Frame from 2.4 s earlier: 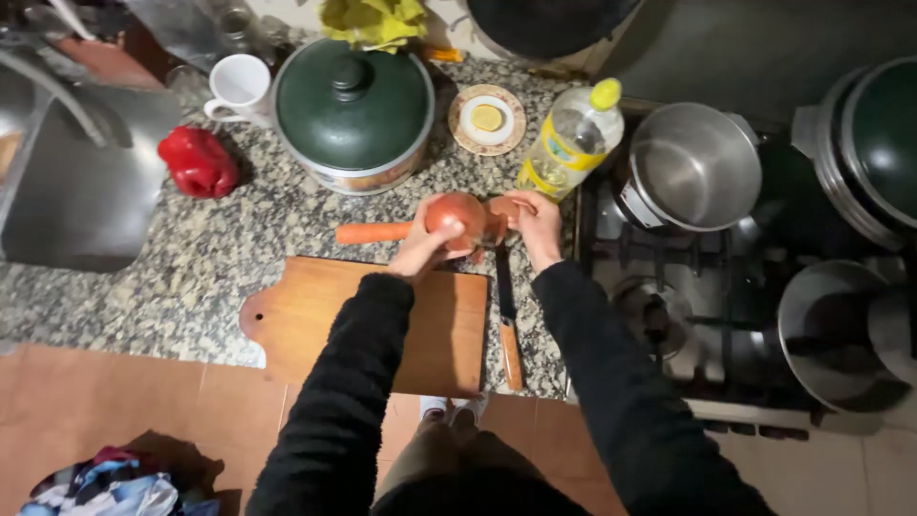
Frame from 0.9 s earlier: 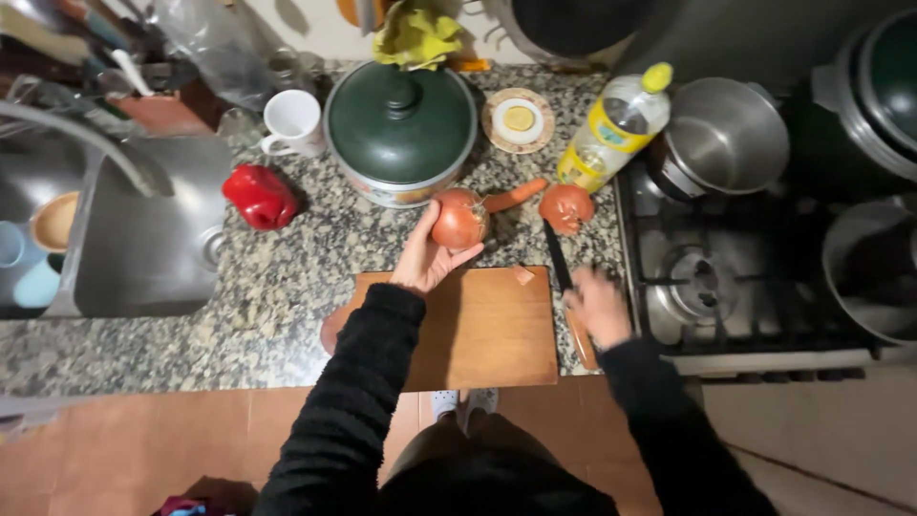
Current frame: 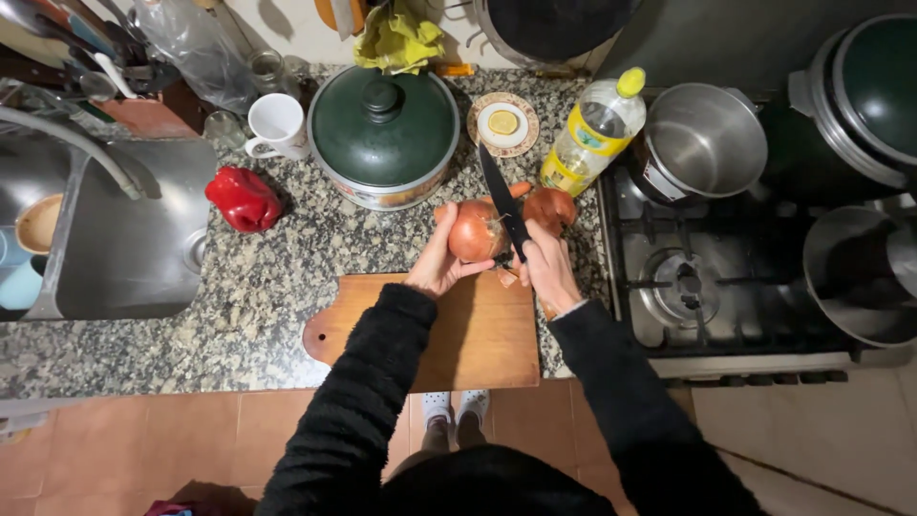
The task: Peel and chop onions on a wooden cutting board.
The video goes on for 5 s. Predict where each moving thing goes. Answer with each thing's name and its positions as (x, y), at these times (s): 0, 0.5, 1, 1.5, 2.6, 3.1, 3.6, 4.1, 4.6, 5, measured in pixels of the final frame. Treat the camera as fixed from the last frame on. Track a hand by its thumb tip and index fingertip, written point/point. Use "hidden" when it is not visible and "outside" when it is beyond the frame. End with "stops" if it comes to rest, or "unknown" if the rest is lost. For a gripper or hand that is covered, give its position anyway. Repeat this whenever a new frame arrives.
onion: (476, 231) (477, 227) (490, 230) (482, 215) (500, 225) (500, 235) (471, 208) (474, 212) (482, 217) (482, 216)
black-bladed knife with wooden handle: (516, 229) (509, 210) (516, 206) (520, 208) (518, 202) (510, 203) (517, 207) (518, 181) (513, 202) (514, 206)
left hand: (447, 204)/(480, 209) (451, 199)/(480, 207) (469, 205)/(489, 210) (478, 215)/(471, 189) (518, 255)/(492, 196) (484, 214)/(493, 207) (441, 191)/(465, 193) (443, 186)/(486, 198) (459, 186)/(496, 206) (461, 184)/(488, 195)
right hand: (531, 240)/(516, 247) (518, 217)/(516, 218) (490, 233)/(518, 207) (509, 215)/(508, 235) (514, 212)/(520, 209) (503, 217)/(526, 207) (511, 239)/(537, 236) (533, 189)/(533, 186) (490, 231)/(507, 199) (494, 220)/(511, 208)

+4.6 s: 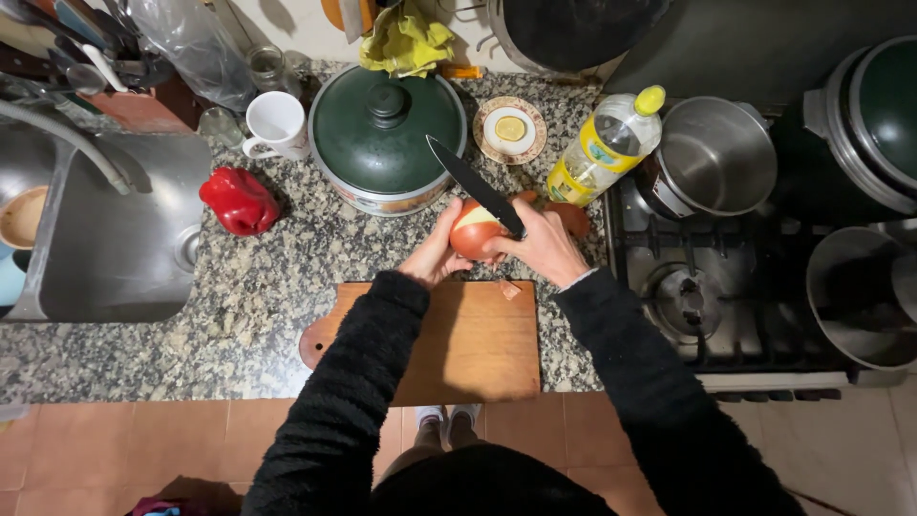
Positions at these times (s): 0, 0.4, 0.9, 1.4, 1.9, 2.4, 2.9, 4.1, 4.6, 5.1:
onion: (477, 231) (477, 229) (481, 227) (480, 226) (443, 195) (465, 208) (472, 220) (469, 198) (433, 185) (451, 201)
black-bladed knife with wooden handle: (510, 221) (511, 223) (514, 218) (512, 225) (515, 273) (539, 197) (513, 209) (500, 234) (499, 265) (525, 192)
left hand: (454, 198)/(491, 219) (456, 197)/(484, 206) (463, 195)/(485, 200) (463, 193)/(482, 199) (411, 180)/(447, 184) (433, 181)/(476, 191) (443, 186)/(488, 214) (444, 176)/(471, 181) (406, 168)/(445, 180) (413, 186)/(451, 184)
right hand: (485, 246)/(503, 213) (489, 235)/(507, 222) (494, 231)/(512, 213) (499, 226)/(509, 219) (498, 280)/(511, 266) (533, 192)/(544, 197) (489, 238)/(506, 197) (486, 238)/(489, 230) (482, 275)/(487, 268) (530, 194)/(533, 201)

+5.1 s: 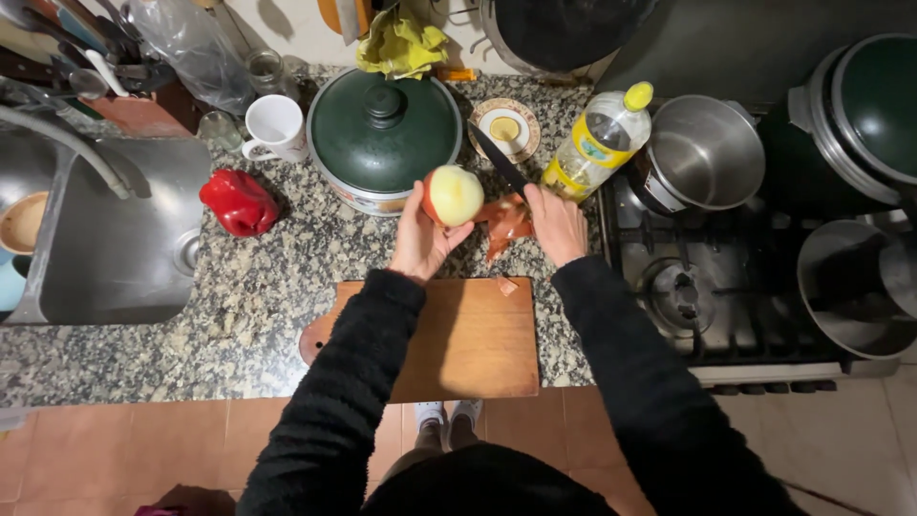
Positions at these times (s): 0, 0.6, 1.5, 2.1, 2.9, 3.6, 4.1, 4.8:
onion: (451, 196) (476, 211) (478, 207) (451, 197) (473, 213) (476, 217) (465, 198) (462, 202)
black-bladed knife with wooden handle: (523, 188) (511, 204) (502, 220) (525, 184) (518, 197) (514, 206) (495, 238) (541, 187)
left hand: (414, 181)/(451, 180) (455, 198)/(470, 185) (458, 196)/(476, 192) (417, 182)/(459, 192) (469, 225)/(471, 186) (472, 244)/(476, 181) (448, 200)/(461, 195) (432, 188)/(462, 190)
right hand: (528, 190)/(531, 197) (485, 224)/(498, 203) (493, 222)/(503, 218) (532, 194)/(537, 196) (495, 217)/(503, 205) (500, 218)/(504, 209) (484, 249)/(503, 243) (507, 202)/(543, 186)

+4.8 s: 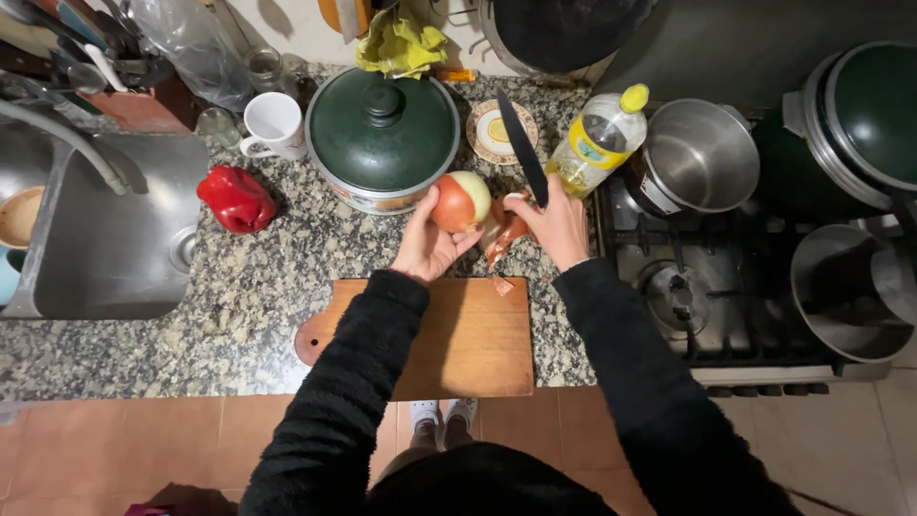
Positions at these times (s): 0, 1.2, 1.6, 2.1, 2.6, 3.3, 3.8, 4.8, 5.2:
onion: (460, 202) (471, 210) (477, 210) (475, 208) (467, 205) (469, 220) (485, 224) (472, 219) (482, 221)
black-bladed knife with wooden handle: (539, 188) (503, 203) (513, 200) (509, 201) (499, 201) (498, 203) (518, 199) (508, 218) (502, 218)
left hand: (430, 188)/(460, 191) (443, 193)/(472, 198) (449, 193)/(477, 198) (445, 191)/(476, 195) (443, 194)/(464, 189) (483, 242)/(477, 186) (502, 238)/(477, 194) (497, 239)/(460, 194) (471, 228)/(463, 216)
right hand: (505, 203)/(541, 187) (474, 237)/(499, 204) (479, 237)/(523, 203) (478, 233)/(502, 195) (486, 219)/(493, 212) (501, 219)/(500, 250) (517, 214)/(512, 244) (503, 235)/(510, 231) (502, 234)/(511, 233)

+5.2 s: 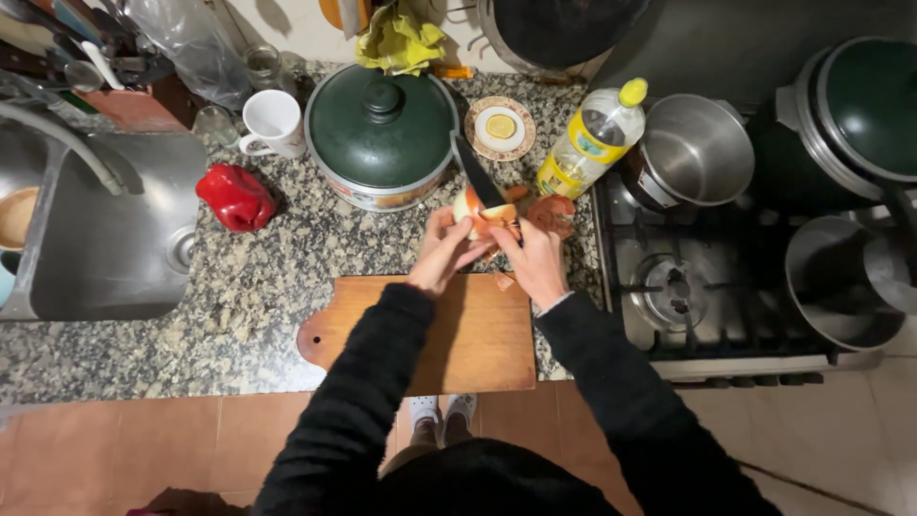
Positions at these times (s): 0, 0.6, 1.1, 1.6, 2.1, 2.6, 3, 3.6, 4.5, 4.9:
onion: (477, 214) (444, 207) (450, 210) (465, 222) (474, 225) (475, 220) (478, 236) (460, 199) (411, 198) (427, 208)
black-bladed knife with wooden handle: (499, 209) (500, 217) (512, 194) (532, 200) (511, 212) (513, 214) (500, 218) (509, 244) (572, 195) (537, 191)
left hand: (467, 220)/(459, 208) (410, 195)/(444, 186) (423, 196)/(448, 192) (476, 249)/(457, 188) (488, 265)/(475, 194) (487, 258)/(476, 189) (486, 251)/(477, 207) (442, 195)/(467, 198) (379, 185)/(412, 187) (402, 194)/(427, 193)
right hand: (498, 225)/(507, 224) (499, 242)/(517, 244) (513, 207)/(530, 212) (511, 207)/(533, 194) (491, 241)/(500, 201) (503, 219)/(514, 211) (494, 224)/(505, 224) (499, 253)/(514, 245) (566, 204)/(571, 201) (513, 200)/(535, 192)

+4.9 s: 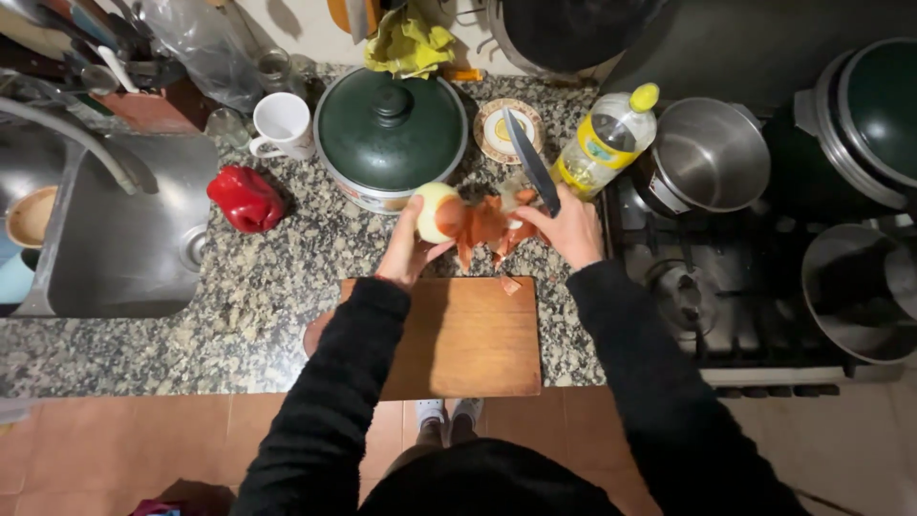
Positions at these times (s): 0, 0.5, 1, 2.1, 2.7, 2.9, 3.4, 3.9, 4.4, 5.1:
onion: (437, 212) (469, 219) (472, 220) (469, 211) (470, 207) (473, 206) (482, 208) (477, 200) (462, 194) (486, 204)
black-bladed knife with wooden handle: (547, 196) (507, 212) (511, 217) (504, 223) (543, 199) (528, 199) (515, 201) (499, 226) (535, 182) (522, 190)
left hand: (413, 198)/(438, 198) (439, 197)/(477, 201) (444, 197)/(484, 202) (453, 194)/(473, 196) (441, 186)/(471, 193) (445, 184)/(475, 193) (459, 185)/(486, 193) (457, 182)/(475, 187) (429, 174)/(460, 181) (446, 177)/(467, 179)
right hand: (523, 205)/(546, 197) (483, 242)/(503, 208) (485, 243)/(505, 200) (500, 229)/(501, 232) (529, 199)/(539, 202) (506, 214)/(529, 195) (504, 207)/(522, 192) (496, 229)/(502, 226) (538, 186)/(546, 195) (499, 229)/(527, 192)

